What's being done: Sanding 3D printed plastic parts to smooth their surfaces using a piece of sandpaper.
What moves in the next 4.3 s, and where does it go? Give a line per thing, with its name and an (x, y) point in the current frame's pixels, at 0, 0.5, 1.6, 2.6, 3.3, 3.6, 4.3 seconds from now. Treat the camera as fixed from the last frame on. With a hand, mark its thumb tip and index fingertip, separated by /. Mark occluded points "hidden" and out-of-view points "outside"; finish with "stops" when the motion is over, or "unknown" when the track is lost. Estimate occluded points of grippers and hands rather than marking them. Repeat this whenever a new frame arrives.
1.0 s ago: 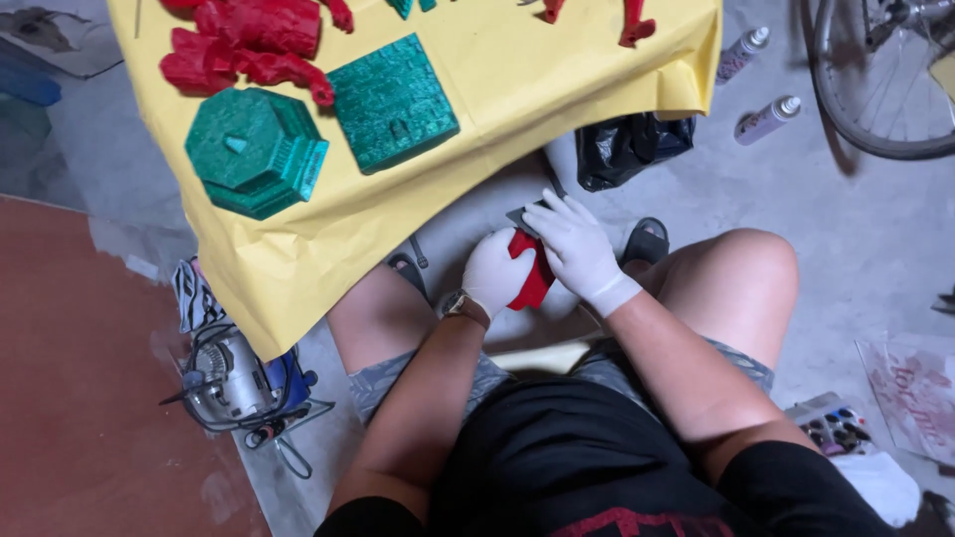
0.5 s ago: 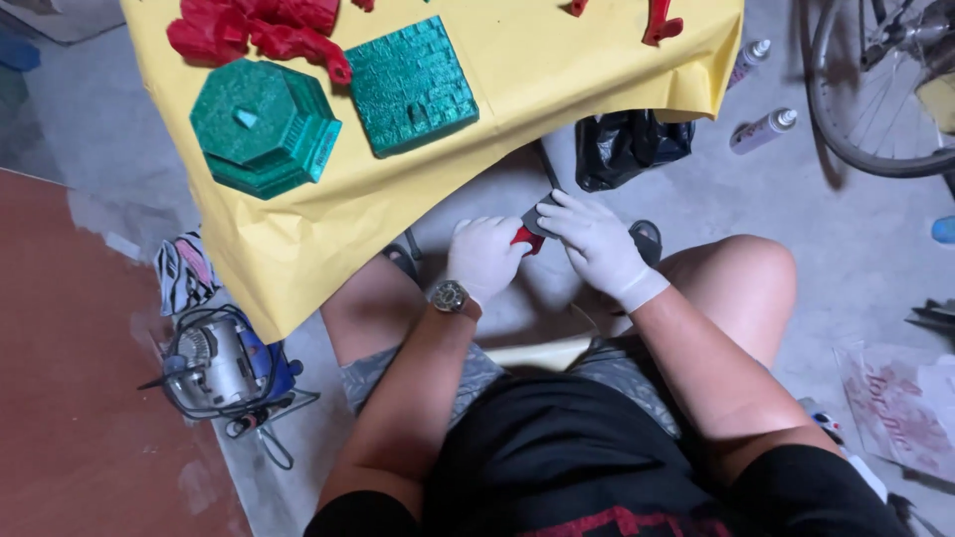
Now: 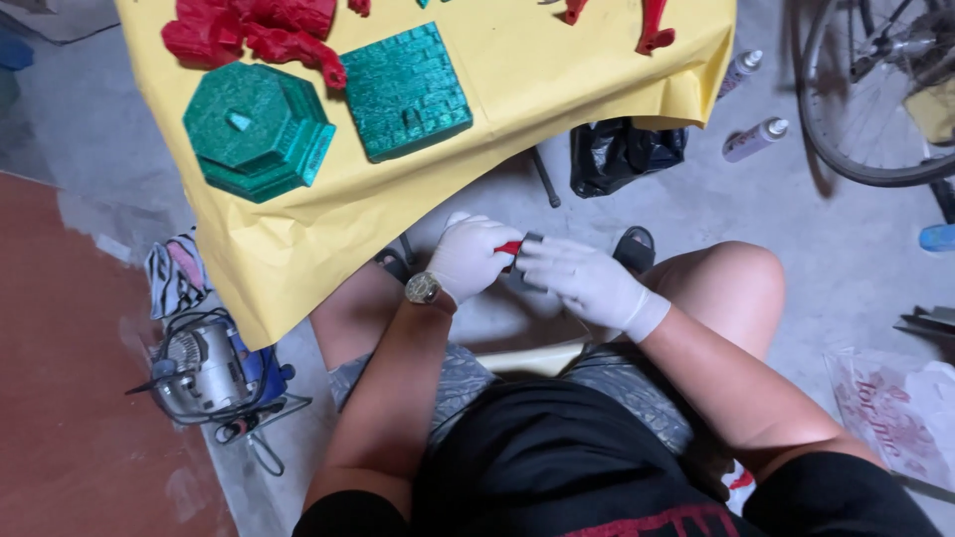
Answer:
flat red plastic piece: (509, 249) (519, 256) (519, 253) (538, 239) (554, 232) (537, 230) (510, 208)
gray sandpaper piece: (530, 257) (538, 254) (614, 190) (531, 212) (599, 186) (585, 192) (520, 246)
left hand: (509, 254)/(522, 240) (521, 262)/(521, 253) (514, 238)/(503, 224) (544, 249)/(544, 217) (534, 236)/(535, 207) (519, 227)/(517, 207) (489, 215)/(480, 200)
right hand: (555, 281)/(524, 276) (573, 298)/(531, 275) (623, 201)/(608, 180) (535, 233)/(525, 214) (611, 192)/(613, 178) (588, 197)/(587, 188) (556, 238)/(540, 217)

